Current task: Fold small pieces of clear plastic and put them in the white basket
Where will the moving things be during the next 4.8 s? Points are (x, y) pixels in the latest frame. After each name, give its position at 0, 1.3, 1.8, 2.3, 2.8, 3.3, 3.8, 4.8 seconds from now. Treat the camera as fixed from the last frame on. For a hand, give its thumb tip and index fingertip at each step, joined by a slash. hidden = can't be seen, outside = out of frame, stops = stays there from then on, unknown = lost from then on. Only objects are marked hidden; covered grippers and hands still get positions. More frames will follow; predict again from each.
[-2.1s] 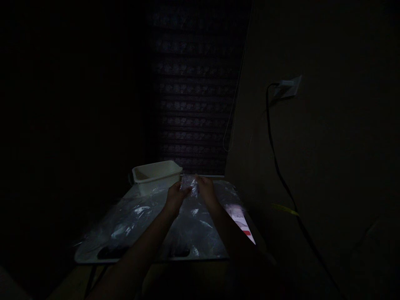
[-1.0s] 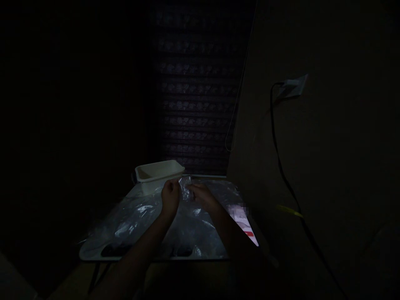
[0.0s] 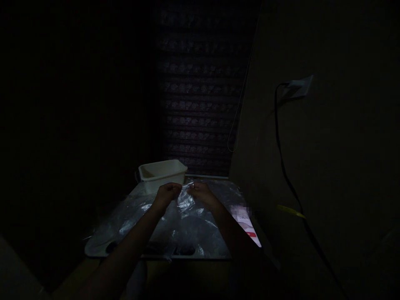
white plastic basket: (162, 175) (163, 174) (168, 177) (179, 174) (191, 171) (209, 172) (192, 161) (161, 174)
small folded clear plastic piece: (186, 196) (193, 188) (183, 177) (179, 176) (182, 172) (195, 180) (186, 174) hidden
left hand: (181, 188)/(181, 188) (151, 179)/(147, 179) (147, 190)/(144, 188) unknown
right hand: (187, 190)/(189, 192) (191, 186)/(192, 188) (188, 175)/(186, 176) (184, 173)/(182, 174) (188, 170)/(186, 171) (195, 178)/(197, 174) (207, 155)/(203, 154) unknown

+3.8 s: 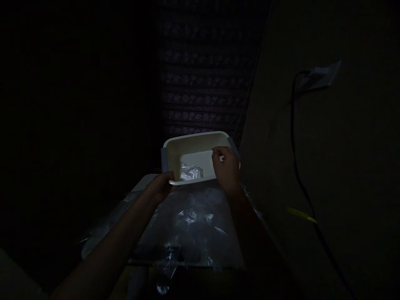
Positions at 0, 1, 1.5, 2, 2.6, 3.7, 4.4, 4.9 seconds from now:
white plastic basket: (199, 158) (163, 171) (164, 171) stops
clear plastic sheet: hidden hidden hidden (203, 180) (207, 169) (196, 180) (193, 179) (187, 181)
left hand: (174, 181)/(176, 175) (151, 181)/(149, 179) unknown

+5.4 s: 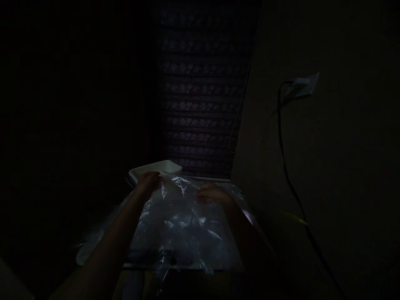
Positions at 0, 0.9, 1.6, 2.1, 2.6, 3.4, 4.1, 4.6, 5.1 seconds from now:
clear plastic sheet: (177, 192) (188, 195) (184, 192) (182, 189) (179, 191) (182, 187) (187, 208) (196, 212) (197, 211)
right hand: (197, 192)/(199, 196) (202, 180)/(201, 181) (199, 190)/(198, 187) (200, 187)/(199, 179) (196, 188)/(193, 182) (208, 173)/(204, 175) (196, 180)/(194, 183) unknown

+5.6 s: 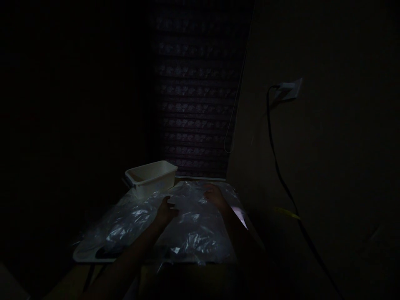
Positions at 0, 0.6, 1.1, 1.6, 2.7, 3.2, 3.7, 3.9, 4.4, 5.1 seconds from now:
clear plastic sheet: (191, 210) (195, 212) (193, 214) (191, 214) (194, 217) (193, 218) (194, 216) (194, 218) (190, 217) (206, 217)
left hand: (178, 208)/(171, 198) (180, 203)/(178, 201) (173, 198)/(173, 198) (179, 210)/(179, 202) (172, 208)/(173, 203) (171, 202)/(175, 202) (177, 202)/(178, 195) (179, 202)/(179, 195) (172, 205)/(173, 197) (202, 210)/(211, 203)
right hand: (205, 194)/(204, 187) (211, 194)/(209, 193) (209, 200)/(210, 205) (203, 201)/(206, 204) (216, 202)/(219, 208) (217, 205)/(214, 206) unknown

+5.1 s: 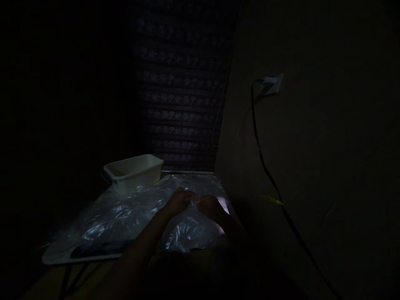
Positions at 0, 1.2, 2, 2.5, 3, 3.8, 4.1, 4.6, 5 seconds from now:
clear plastic sheet: (191, 208) (182, 209) (175, 210) (177, 207) (176, 207) (178, 208) (176, 208) (177, 207) (179, 207)
left hand: (188, 202)/(196, 194) (169, 196)/(177, 195) (159, 205)/(157, 208) (161, 204)/(160, 201) (160, 202)/(160, 201) (161, 209)/(164, 201) (160, 204)/(162, 204) (160, 198)/(160, 201) (168, 205)/(166, 203)

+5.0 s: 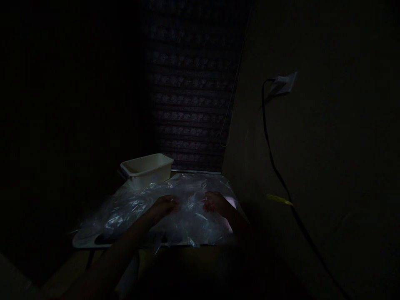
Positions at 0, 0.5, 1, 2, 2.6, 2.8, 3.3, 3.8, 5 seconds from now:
clear plastic sheet: (190, 203) (192, 203) (192, 203) (190, 204) (189, 205) (189, 205) (190, 205) (188, 205) (189, 180)
left hand: (180, 201)/(177, 199) (180, 199)/(179, 200) (181, 200)/(179, 201) (179, 201)/(173, 204) (175, 206)/(172, 200) (172, 208)/(171, 199) (174, 209)/(175, 197) (173, 208)/(175, 193) (179, 183)/(183, 180)
right hand: (206, 194)/(203, 201) (207, 195)/(206, 200) (208, 194)/(206, 198) (207, 198)/(206, 198) (202, 201)/(205, 194) (203, 200)/(205, 194) (204, 199)/(204, 197) (204, 198)/(203, 199) (205, 179)/(202, 177)

